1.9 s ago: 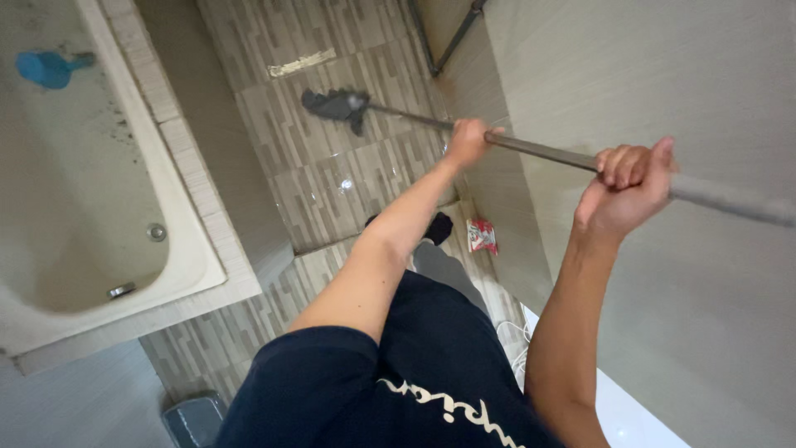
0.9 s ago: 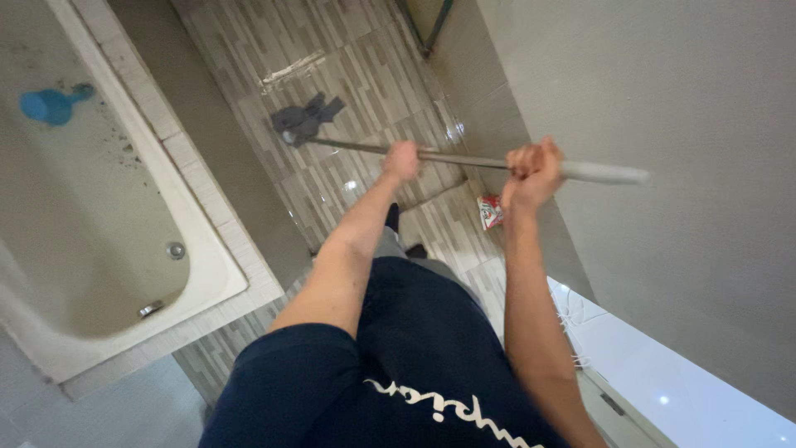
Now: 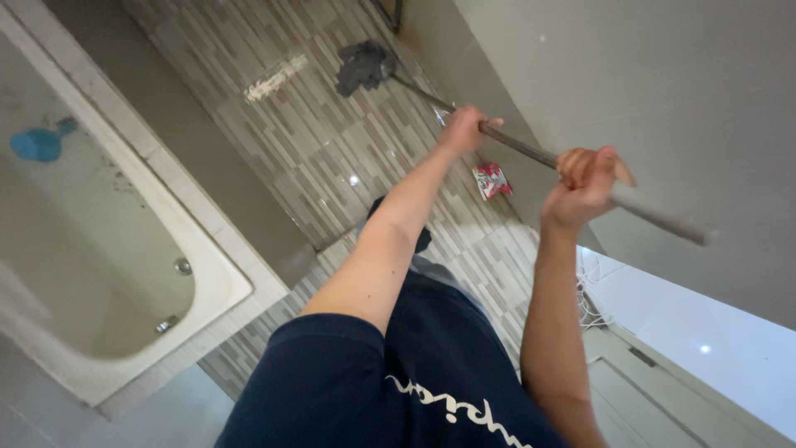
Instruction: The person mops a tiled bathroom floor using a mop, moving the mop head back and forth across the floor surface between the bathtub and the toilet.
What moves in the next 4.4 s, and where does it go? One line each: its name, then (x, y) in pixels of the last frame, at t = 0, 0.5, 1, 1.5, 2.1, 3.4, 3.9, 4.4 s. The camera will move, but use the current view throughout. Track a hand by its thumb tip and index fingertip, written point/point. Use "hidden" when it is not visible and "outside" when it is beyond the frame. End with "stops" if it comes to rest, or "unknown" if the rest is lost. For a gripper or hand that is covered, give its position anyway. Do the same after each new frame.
gray mop with metal handle: (490, 131) (427, 131) (457, 103) (468, 104) (396, 146) (480, 139) (416, 156) (504, 143)
left hand: (494, 127)/(486, 129) (434, 127)/(426, 133) (460, 100)/(456, 99) (474, 104)/(458, 111) (392, 149)/(389, 146) (469, 139)/(465, 134) (408, 148)/(401, 150) (501, 133)/(491, 133)
right hand: (613, 150)/(591, 183) (549, 92)/(538, 123) (584, 71)/(566, 114) (578, 82)/(560, 127) (493, 104)/(488, 134) (620, 126)/(597, 158) (511, 141)/(504, 172) (619, 155)/(590, 189)

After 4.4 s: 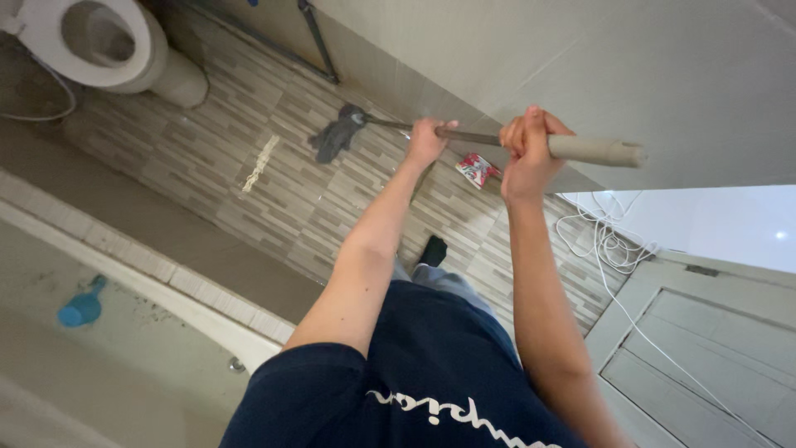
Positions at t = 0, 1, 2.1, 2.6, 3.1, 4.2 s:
gray mop with metal handle: (451, 134) (432, 168) (437, 175) (438, 169) (507, 172) (510, 198)
left hand: (453, 125)/(445, 129) (423, 175)/(420, 172) (431, 185)/(425, 177) (433, 172)/(432, 166) (493, 174)/(501, 163) (495, 184)/(489, 185)
right hand: (535, 104)/(529, 142) (529, 103)/(527, 116) (541, 127)/(535, 146) (549, 125)/(544, 145) (644, 162)/(626, 194) (654, 192)/(641, 221)

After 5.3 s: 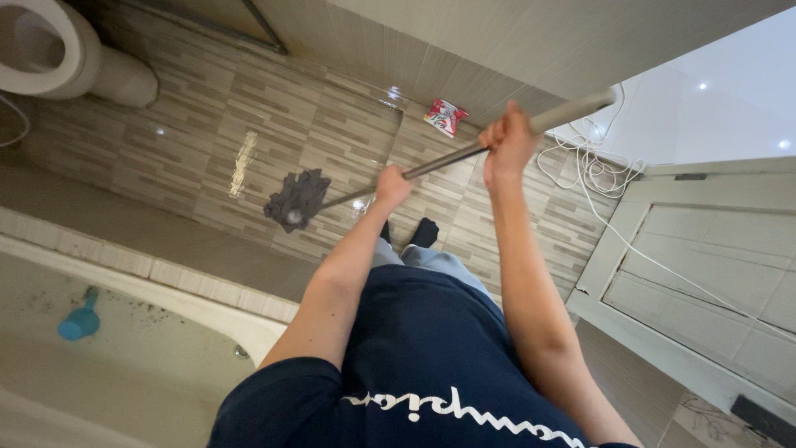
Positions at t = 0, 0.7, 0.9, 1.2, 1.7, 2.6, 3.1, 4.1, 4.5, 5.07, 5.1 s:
gray mop with metal handle: (418, 171) (474, 117) (462, 127) (409, 156) (356, 164) (307, 130) (274, 119) (240, 169) (199, 131) (209, 147) (209, 146)
left hand: (414, 176)/(413, 172) (475, 117)/(464, 123) (455, 136)/(456, 136) (413, 166)/(407, 163) (365, 170)/(363, 170) (307, 135)/(313, 147) (263, 112)/(276, 126) (252, 155)/(247, 155) (206, 104)/(216, 116) (231, 119)/(249, 136) (232, 120)/(249, 138)
right hand: (512, 102)/(514, 127) (613, 64)/(601, 105) (598, 51)/(597, 88) (506, 69)/(512, 98) (466, 27)/(468, 61) (316, 6)/(349, 31) (299, 88)/(325, 86) (272, 206)/(272, 200) (210, 148)/(224, 152) (200, 144)/(238, 142) (202, 149)/(237, 145)

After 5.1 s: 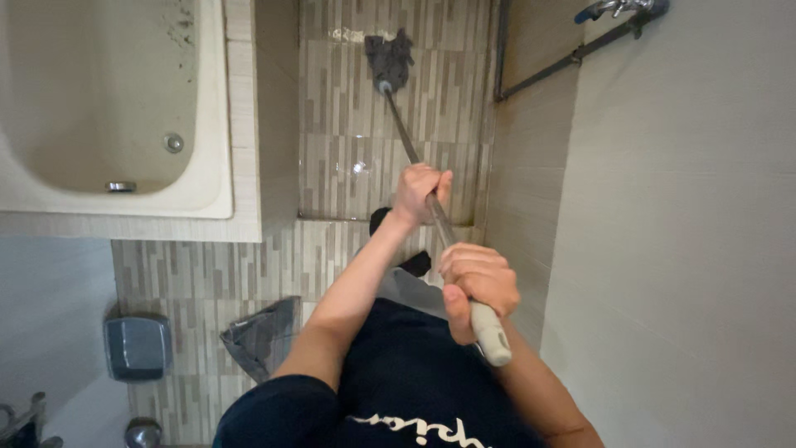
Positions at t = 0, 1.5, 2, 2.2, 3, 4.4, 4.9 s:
gray mop with metal handle: (429, 197) (395, 109) (363, 87) (375, 102) (327, 50) (557, 95) (577, 119)
left hand: (448, 173)/(436, 191) (406, 85)/(402, 110) (382, 74)/(371, 73) (399, 88)/(390, 104) (340, 33)/(341, 50) (572, 82)/(556, 94) (568, 124)/(565, 125)
right hand: (452, 282)/(461, 297) (411, 152)/(420, 170) (353, 136)/(359, 140) (380, 148)/(393, 162) (322, 100)/(337, 105) (620, 122)/(607, 163) (685, 153)/(659, 189)

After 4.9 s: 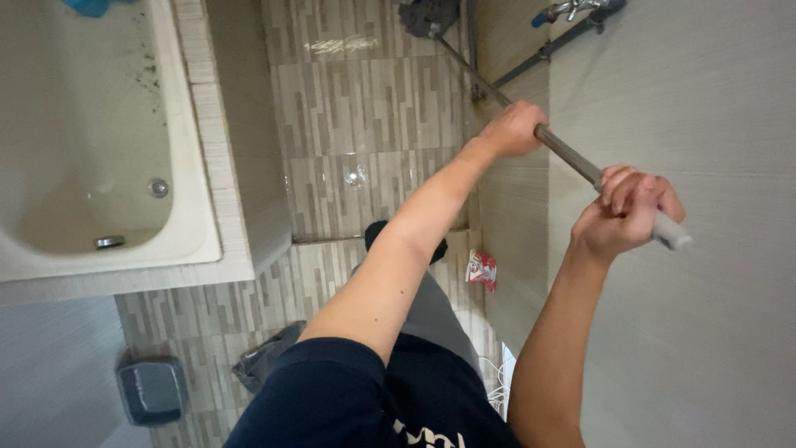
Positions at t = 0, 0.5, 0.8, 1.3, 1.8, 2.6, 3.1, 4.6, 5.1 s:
gray mop with metal handle: (545, 136) (476, 131) (459, 134) (489, 134) (563, 134) (489, 160) (512, 164) (467, 206) (579, 226)
left hand: (541, 134)/(538, 136) (468, 133)/(471, 123) (455, 138)/(447, 130) (467, 100)/(463, 114) (555, 101)/(544, 113) (479, 135)/(467, 146) (486, 127)/(478, 138) (454, 171)/(447, 179) (577, 190)/(566, 193)
right hand: (652, 176)/(630, 213) (581, 152)/(584, 183) (579, 131)/(575, 154) (670, 143)/(637, 176) (714, 198)/(674, 230) (655, 180)/(635, 210) (696, 196)/(670, 236) (619, 246)/(602, 277) (756, 348)/(708, 372)

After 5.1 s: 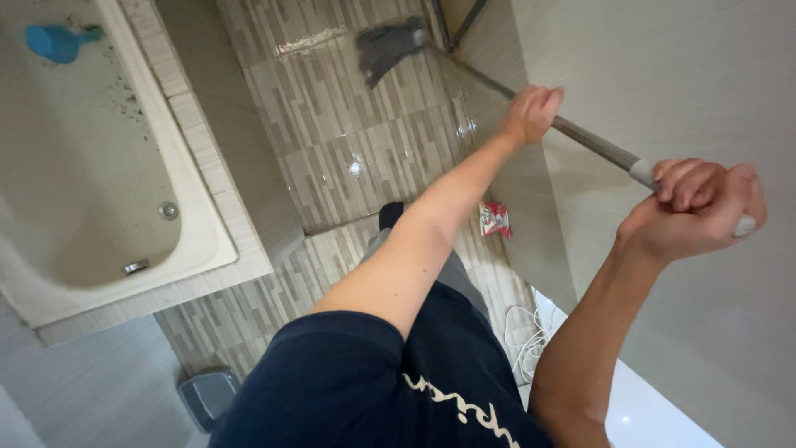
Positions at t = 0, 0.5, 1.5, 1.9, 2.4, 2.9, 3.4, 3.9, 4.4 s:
gray mop with metal handle: (561, 124) (538, 135) (542, 172) (580, 183) (464, 182) (551, 207) (597, 225) (481, 210) (565, 240)
left hand: (558, 97)/(550, 104) (528, 121)/(527, 118) (536, 137)/(527, 143) (577, 160)/(567, 161) (452, 157)/(446, 163) (538, 169)/(527, 176) (590, 186)/(575, 197) (465, 181)/(461, 187) (550, 205)/(540, 204)
right hand: (747, 172)/(706, 216) (759, 167)/(711, 195) (738, 238)/(691, 269) outside/(755, 287) (627, 182)/(612, 212) (773, 277)/(731, 305) outside/(780, 348) (643, 226)/(625, 251) outside/(764, 326)

